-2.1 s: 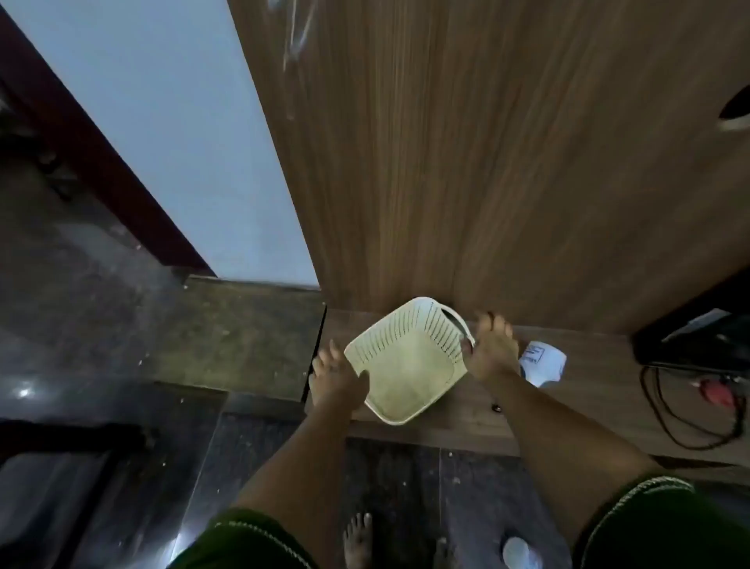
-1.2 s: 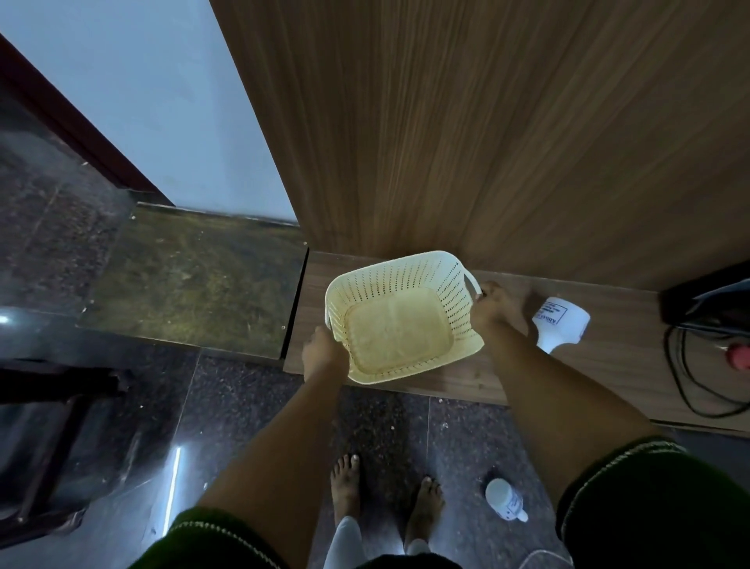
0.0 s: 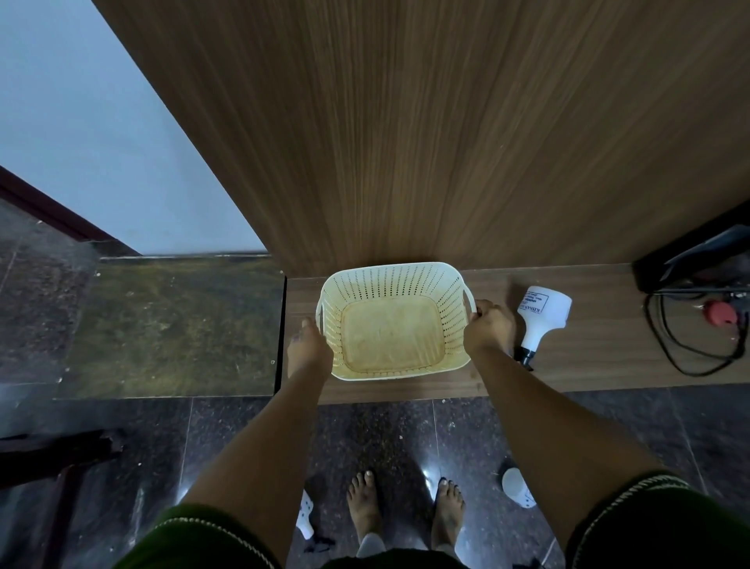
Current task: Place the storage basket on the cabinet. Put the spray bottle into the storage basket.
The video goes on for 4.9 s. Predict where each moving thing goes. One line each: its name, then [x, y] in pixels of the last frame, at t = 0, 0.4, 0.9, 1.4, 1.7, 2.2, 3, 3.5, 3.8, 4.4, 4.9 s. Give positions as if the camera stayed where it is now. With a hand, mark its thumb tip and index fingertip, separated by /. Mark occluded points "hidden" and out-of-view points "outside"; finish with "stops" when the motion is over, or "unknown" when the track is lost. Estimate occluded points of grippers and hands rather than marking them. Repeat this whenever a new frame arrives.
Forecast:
white spray bottle with black trigger: [541, 316] [541, 316] [541, 316] [541, 316] [541, 316] [541, 316] [570, 338] [530, 318] [471, 290] [383, 319] [367, 313]
left hand: [313, 337]/[312, 330] [315, 330]/[315, 335] [360, 338]/[333, 306] [486, 401]/[476, 380] [529, 381]/[518, 354] [513, 364]/[484, 345] [584, 310]/[570, 313] [549, 318]/[539, 293] [476, 277]/[456, 262] [390, 310]/[394, 296] [368, 312]/[359, 293]
right hand: [482, 314]/[475, 307] [484, 315]/[479, 310] [492, 322]/[500, 310] [547, 402]/[554, 388] [557, 390]/[562, 372] [549, 332]/[564, 287] [573, 314]/[561, 315] [545, 294]/[532, 299] [488, 279]/[482, 267] [372, 352]/[384, 293] [356, 328]/[368, 293]

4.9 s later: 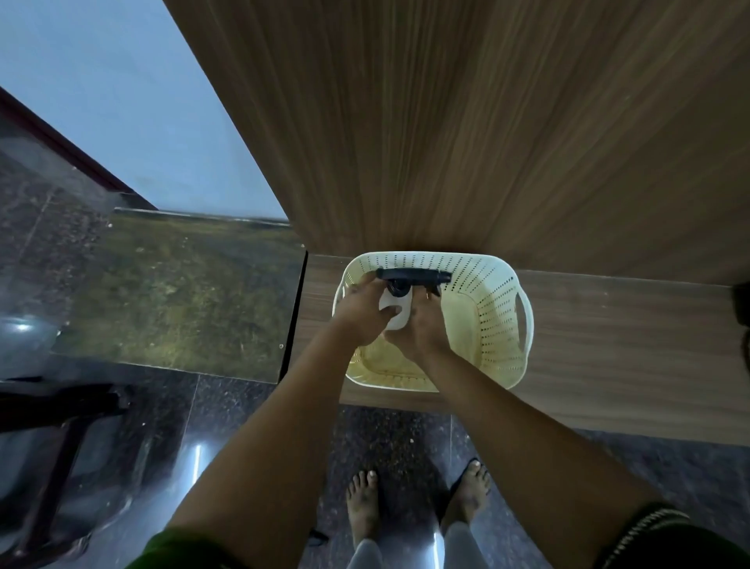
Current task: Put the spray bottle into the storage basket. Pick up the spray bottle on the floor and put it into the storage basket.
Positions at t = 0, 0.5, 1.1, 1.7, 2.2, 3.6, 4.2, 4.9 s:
white spray bottle with black trigger: [294, 510] [294, 510] [294, 510] [294, 510] [294, 510] [294, 510] [291, 519] [257, 518]
left hand: [398, 305]/[390, 281] [395, 309]/[386, 285] [391, 322]/[371, 281] [387, 324]/[361, 274] [394, 361]/[358, 311] outside [258, 545]/[246, 541] [237, 552]/[238, 568]
right hand: [380, 323]/[400, 282] [389, 329]/[398, 303] [378, 330]/[399, 288] [380, 330]/[409, 283] [409, 341]/[437, 307] [293, 565]/[256, 558] [287, 511]/[263, 514] [259, 546]/[253, 504]

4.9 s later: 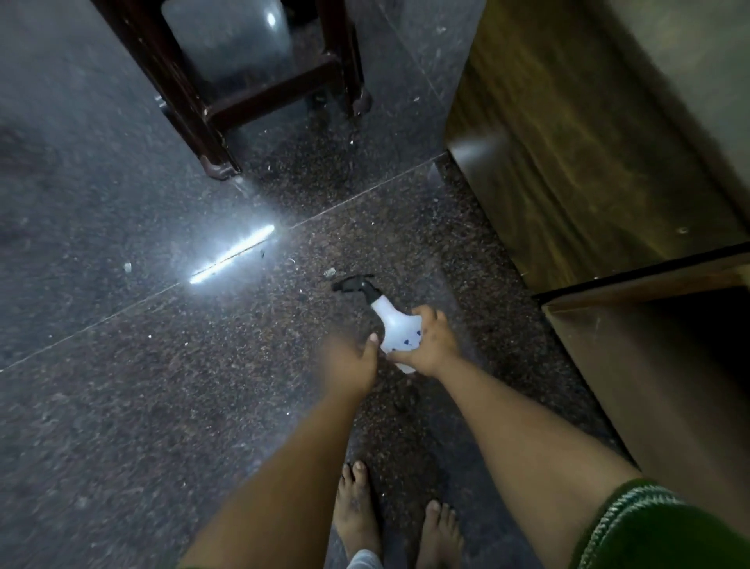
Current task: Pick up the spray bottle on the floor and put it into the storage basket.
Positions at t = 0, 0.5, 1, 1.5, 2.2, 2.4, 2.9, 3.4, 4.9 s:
white spray bottle with black trigger: [398, 330] [472, 271] hidden hidden outside outside outside outside outside
left hand: [374, 335]/[355, 348] [490, 248]/[413, 241] unknown
right hand: [389, 355]/[413, 315] [519, 248]/[499, 233] unknown

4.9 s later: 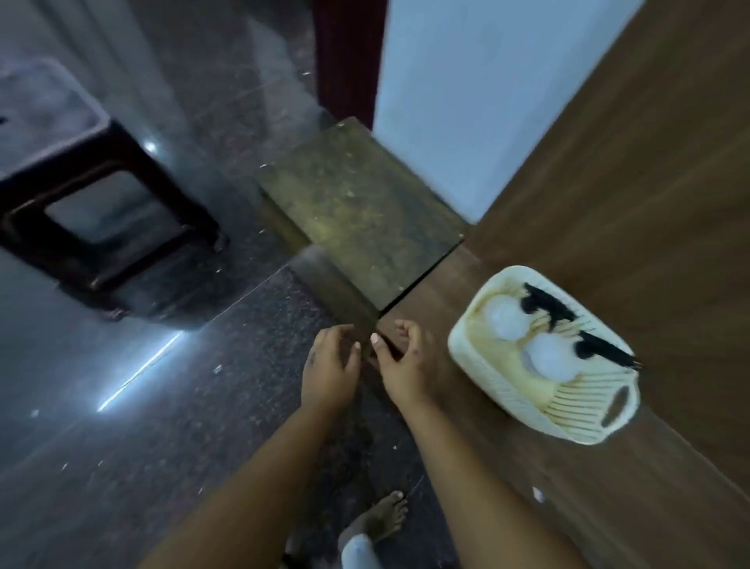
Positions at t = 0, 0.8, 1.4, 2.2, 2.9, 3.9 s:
white spray bottle with black trigger: hidden outside outside outside outside [149, 453]
left hand: [356, 344]/[352, 328] outside outside outside outside [175, 497]/[136, 433]
right hand: [373, 336]/[392, 324] outside outside outside outside [146, 405]/[166, 382]

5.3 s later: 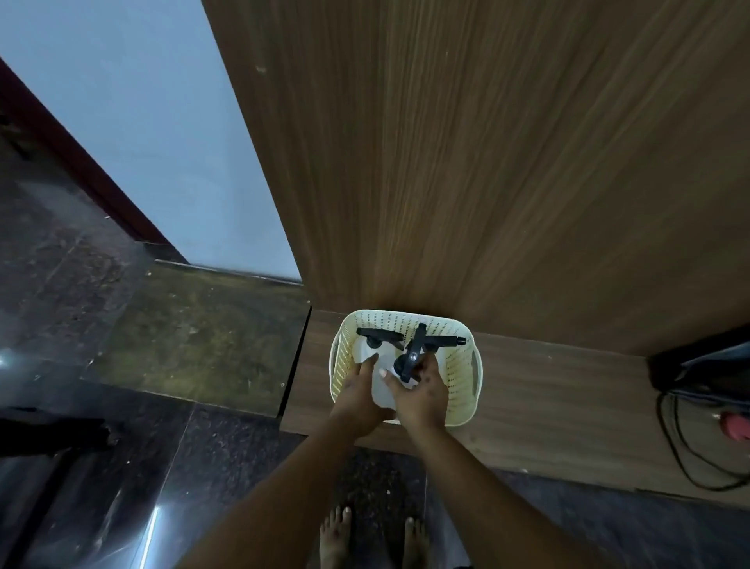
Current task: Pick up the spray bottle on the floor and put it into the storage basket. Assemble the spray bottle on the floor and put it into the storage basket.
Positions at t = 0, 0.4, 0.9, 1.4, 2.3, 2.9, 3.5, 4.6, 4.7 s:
white spray bottle with black trigger: [391, 381] [386, 387] [382, 387] [378, 385] [378, 387] [375, 386] [381, 388] stops
left hand: [405, 412]/[374, 353] [377, 400]/[375, 360] [364, 401]/[370, 369] [353, 377]/[368, 358] [376, 328]/[381, 330] [379, 327]/[383, 312] [380, 334]/[374, 307] outside/[477, 531] outside/[479, 557]
right hand: [379, 369]/[405, 361] [379, 379]/[395, 375] [378, 396]/[384, 390] [368, 390]/[380, 392] [378, 386]/[384, 385] [375, 385]/[382, 387] [404, 397]/[410, 393] outside outside

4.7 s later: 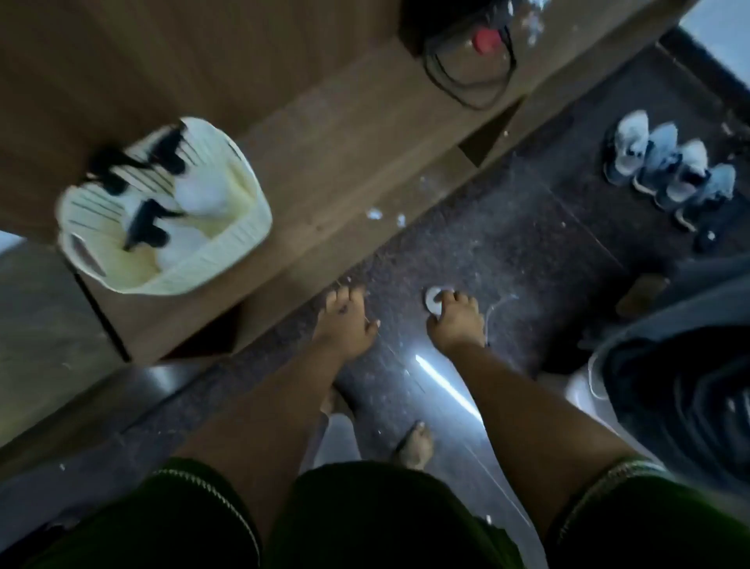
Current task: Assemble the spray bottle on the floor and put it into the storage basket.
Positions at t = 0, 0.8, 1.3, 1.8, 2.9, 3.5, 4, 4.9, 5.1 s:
white spray bottle body: [437, 300] [449, 302] [449, 301] [456, 294] [429, 273] [427, 276] [425, 268] [425, 277] [430, 280]
black spray head with dip tube: hidden [487, 338] [483, 345] [494, 312] [490, 343] [485, 339] [499, 333] [503, 293] [517, 287]
left hand: [377, 319]/[357, 288] [451, 317]/[436, 296] [448, 317]/[438, 283] [459, 307]/[441, 285] [424, 271]/[421, 267] [424, 273]/[416, 268] [421, 266]/[415, 263] stops
right hand: [432, 315]/[441, 297] [475, 345]/[482, 334] [470, 351]/[476, 343] [472, 306]/[489, 310] [491, 325]/[513, 310] [482, 323]/[484, 310] [495, 316]/[499, 304] [487, 290]/[497, 287] [503, 281]/[505, 281]

